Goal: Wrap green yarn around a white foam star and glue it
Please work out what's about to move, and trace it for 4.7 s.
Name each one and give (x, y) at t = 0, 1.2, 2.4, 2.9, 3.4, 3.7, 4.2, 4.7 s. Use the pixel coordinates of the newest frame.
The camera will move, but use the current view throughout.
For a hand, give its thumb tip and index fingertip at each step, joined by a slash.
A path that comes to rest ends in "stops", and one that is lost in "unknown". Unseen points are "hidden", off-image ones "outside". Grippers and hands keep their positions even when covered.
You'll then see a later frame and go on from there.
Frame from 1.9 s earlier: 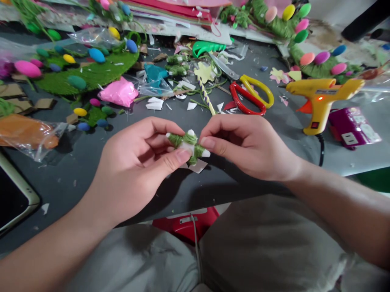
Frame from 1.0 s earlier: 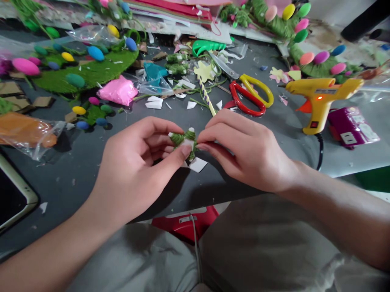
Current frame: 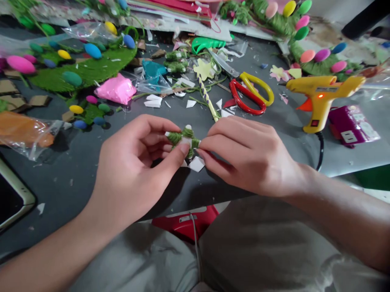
white foam star wrapped in green yarn: (185, 142) (189, 145) (184, 139) (190, 146) (182, 137) (181, 136) (190, 147) (180, 132)
left hand: (193, 145)/(183, 134) (195, 151)/(186, 138) (190, 141)/(179, 129) (197, 149)/(185, 137) (187, 141)/(178, 127) (190, 138)/(177, 129) (196, 148)/(187, 135) (186, 135)/(176, 125)
right hand: (205, 151)/(207, 156) (208, 147)/(208, 154) (203, 151)/(200, 156) (208, 136)/(205, 146) (199, 146)/(200, 154) (200, 151)/(198, 156) (204, 137)/(205, 145) (199, 151)/(197, 156)

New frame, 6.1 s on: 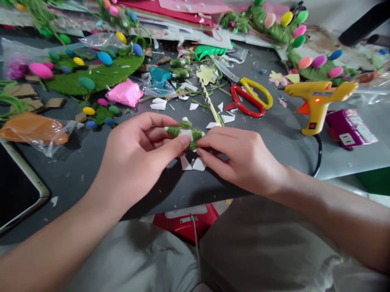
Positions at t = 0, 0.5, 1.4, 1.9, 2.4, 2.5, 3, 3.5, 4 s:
white foam star wrapped in green yarn: (185, 135) (192, 145) (196, 149) (189, 140) (184, 135) (183, 135) (189, 144) (198, 150) (195, 154)
left hand: (192, 136)/(181, 126) (197, 151)/(195, 140) (200, 152)/(197, 137) (188, 142)/(188, 132) (188, 136)/(180, 126) (192, 137)/(179, 129) (197, 147)/(188, 137) (204, 158)/(198, 144) (207, 164)/(200, 145)
right hand: (202, 150)/(198, 154) (208, 149)/(206, 156) (215, 145)/(214, 150) (199, 150)/(195, 148) (195, 149)/(198, 155) (196, 150)/(198, 156) (211, 152)/(205, 157) (213, 151)/(212, 155) (212, 151)/(211, 155)

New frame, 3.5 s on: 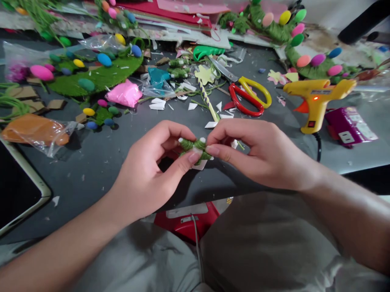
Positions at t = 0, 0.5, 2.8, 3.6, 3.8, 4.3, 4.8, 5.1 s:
white foam star wrapped in green yarn: (196, 149) (194, 153) (171, 136) (168, 134) (168, 133) (168, 132) (174, 132) (180, 138)
yellow hot glue gun: (316, 97) (316, 97) (284, 130) (270, 135) (296, 123) (324, 104) (335, 94) (335, 94)
left hand: (202, 157)/(196, 144) (205, 163)/(198, 144) (180, 142)/(174, 122) (180, 142)/(173, 119) (180, 142)/(172, 122) (181, 142)/(173, 122) (188, 142)/(179, 121) (193, 149)/(185, 128)
right hand: (211, 150)/(210, 154) (210, 150)/(209, 154) (246, 157)/(246, 155) (238, 162)/(236, 161) (255, 140)/(252, 134) (297, 111)/(302, 111) (252, 161)/(249, 143) (217, 149)/(212, 145)

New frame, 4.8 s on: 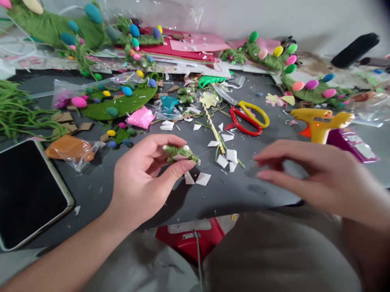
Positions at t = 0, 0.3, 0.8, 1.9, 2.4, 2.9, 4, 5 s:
white foam star wrapped in green yarn: (181, 154) (186, 159) (196, 167) (190, 161) stops
left hand: (192, 163)/(186, 145) (197, 169)/(190, 151) (203, 175)/(197, 156) (201, 169)/(195, 152) (202, 173)/(197, 154) stops
right hand: (250, 180)/(246, 164) (217, 170)/(213, 166) (220, 171)/(216, 175) (221, 192)/(204, 170) (219, 192)/(203, 168) (217, 192)/(203, 168) (219, 180)/(203, 168) (224, 165)/(231, 169)

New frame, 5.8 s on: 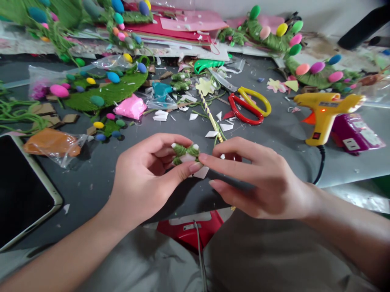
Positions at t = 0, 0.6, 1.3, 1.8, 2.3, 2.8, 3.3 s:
white foam star wrapped in green yarn: (186, 155) (188, 154) (204, 148) (205, 149) (199, 148) (171, 132) (176, 140)
long strand of green yarn: hidden hidden (206, 114) (206, 114) (206, 114) (206, 114) (217, 118)
left hand: (200, 167)/(193, 147) (203, 166)/(193, 143) (194, 158)/(196, 138) (199, 171)/(189, 141) (187, 167)/(184, 142) (159, 148)/(154, 129) (165, 153)/(159, 138)
right hand: (221, 185)/(200, 164) (221, 161)/(208, 148) (222, 153)/(215, 147) (223, 151)/(216, 149) (219, 152)/(212, 147) (236, 129)/(239, 139) (232, 128)/(220, 127)

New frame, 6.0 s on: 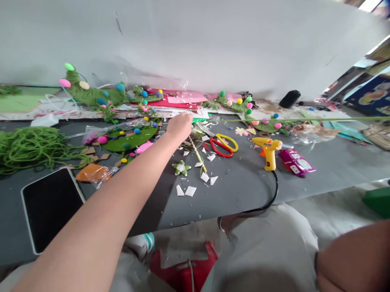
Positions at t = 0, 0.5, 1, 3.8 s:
long strand of green yarn: (286, 120) (272, 121) (303, 111) (188, 171)
left hand: (189, 123)/(192, 124) (170, 116)/(169, 117) (144, 123)/(147, 107) (185, 173)/(191, 172)

